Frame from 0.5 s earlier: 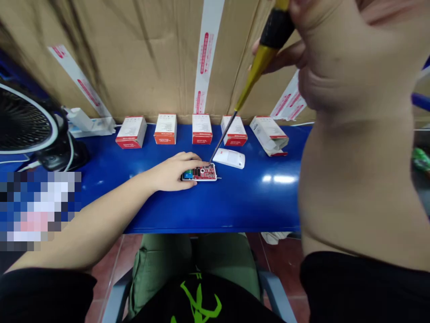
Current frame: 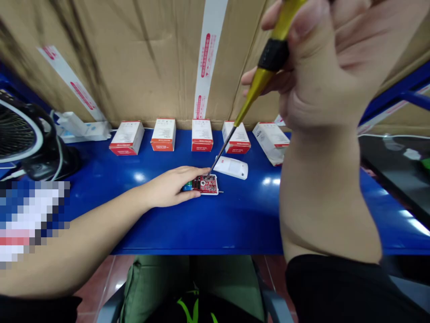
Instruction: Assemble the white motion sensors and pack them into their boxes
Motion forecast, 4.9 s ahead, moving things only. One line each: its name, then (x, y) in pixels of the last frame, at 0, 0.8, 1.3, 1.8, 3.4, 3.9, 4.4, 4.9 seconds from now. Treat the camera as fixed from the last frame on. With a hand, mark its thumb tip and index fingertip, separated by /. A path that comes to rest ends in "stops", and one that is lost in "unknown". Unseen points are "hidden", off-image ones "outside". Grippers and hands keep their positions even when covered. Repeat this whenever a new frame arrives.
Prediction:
yellow and black screwdriver: (255, 90) (248, 98) (246, 95) (244, 92) (243, 101) (248, 98) (252, 95) (325, 102)
left hand: (200, 194)/(212, 172) (202, 195)/(213, 178) (202, 195)/(213, 179) (200, 196)/(211, 178) (201, 195)/(211, 178) (200, 195)/(210, 178) (200, 195)/(210, 178) (193, 174)/(194, 156)

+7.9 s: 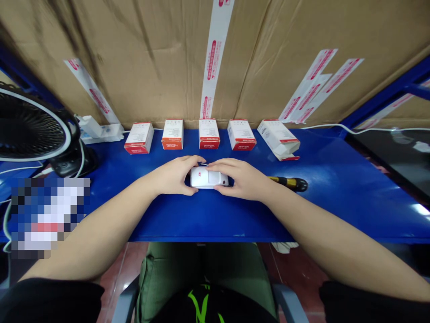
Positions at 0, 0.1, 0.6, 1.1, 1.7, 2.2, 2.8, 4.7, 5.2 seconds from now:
sensor base with red circuit board: (209, 185) (209, 185) (208, 185) (206, 183) (210, 173) (208, 169) (212, 176) hidden hidden
white motion sensor cover: (209, 178) (209, 178) (209, 178) (207, 175) (211, 164) (210, 161) (222, 167) (218, 188) (218, 188)
left hand: (194, 190)/(205, 164) (194, 190)/(206, 164) (195, 189)/(209, 169) (200, 187)/(208, 168) (205, 181)/(205, 163) (206, 176)/(206, 151) (217, 189)/(215, 155) unknown
right hand: (215, 185)/(202, 172) (214, 186)/(202, 172) (213, 188)/(204, 176) (211, 192)/(206, 167) (216, 178)/(218, 155) (219, 175)/(225, 156) (236, 171)/(223, 153) (199, 177)/(192, 161) (182, 168)/(178, 173)

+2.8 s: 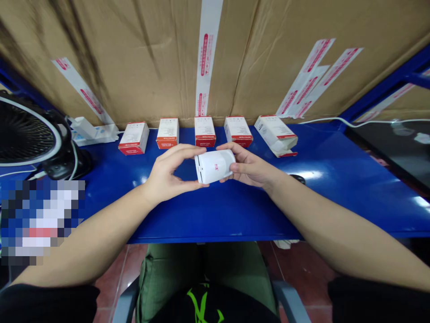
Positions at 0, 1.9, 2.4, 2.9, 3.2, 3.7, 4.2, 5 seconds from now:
white motion sensor cover: (216, 166) (213, 187) (213, 187) (213, 187) (216, 185) (200, 196) (203, 184) (204, 173)
right hand: (230, 170)/(217, 152) (194, 176)/(187, 161) (178, 168)/(174, 173) (229, 158)/(231, 157) (239, 160)/(245, 156) (231, 167)/(236, 164) (225, 172)/(231, 169) (217, 176)/(220, 176)

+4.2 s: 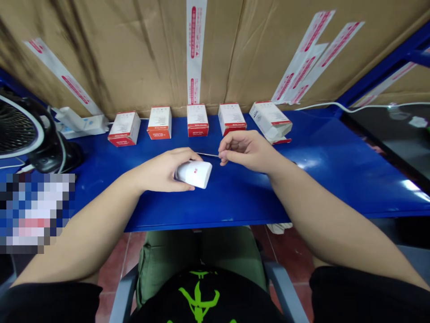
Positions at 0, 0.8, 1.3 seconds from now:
white motion sensor cover: (193, 173) (194, 161) (196, 157)
left hand: (193, 187)/(202, 166) (197, 174)/(193, 155) (197, 165)/(192, 152)
right hand: (214, 160)/(221, 156) (206, 164)/(209, 164) (205, 155)/(208, 154)

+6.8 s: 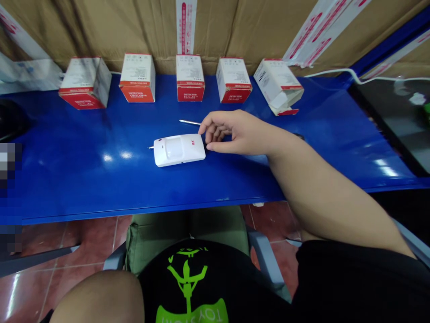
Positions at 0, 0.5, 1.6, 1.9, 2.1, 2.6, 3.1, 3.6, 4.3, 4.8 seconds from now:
white motion sensor cover: (179, 150) (179, 150) (195, 135) (193, 132) (189, 132) (186, 128) (193, 126) (185, 126) stops
right hand: (205, 152)/(200, 139) (206, 149)/(206, 139) (197, 138)/(210, 124) (197, 134)/(209, 123) (197, 128)/(205, 123) (203, 121)/(202, 125) (196, 123)/(201, 129) (202, 122)/(204, 126) (204, 128)/(206, 131) (202, 122)/(204, 122)

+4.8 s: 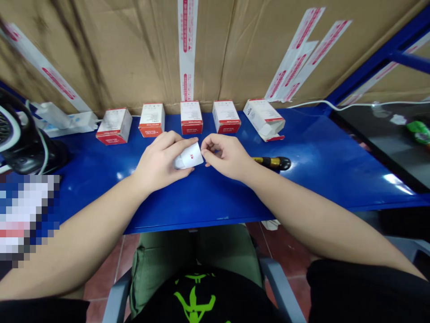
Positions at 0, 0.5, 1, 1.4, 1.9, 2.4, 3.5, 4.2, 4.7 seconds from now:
yellow and black screwdriver: (261, 161) (261, 161) (261, 161) (244, 152) (248, 159) (248, 159) (243, 152) (241, 154) (195, 175)
white motion sensor cover: (189, 157) (191, 155) (185, 154) (168, 152) (171, 161) (172, 164) (171, 163) (167, 157) (172, 151)
left hand: (190, 165)/(197, 141) (190, 159)/(199, 139) (189, 166)/(198, 145) (167, 161)/(177, 147) (170, 169)/(188, 155) (171, 171)/(189, 159) (171, 169)/(187, 157) (166, 164)/(182, 150) (174, 160)/(181, 146)
right hand: (202, 154)/(203, 154) (199, 147)/(203, 154) (222, 158)/(223, 151) (244, 155)/(245, 160) (249, 162)/(242, 163) (250, 162)/(246, 162) (243, 155)/(240, 155) (240, 157)/(239, 162) (198, 177)/(200, 178)

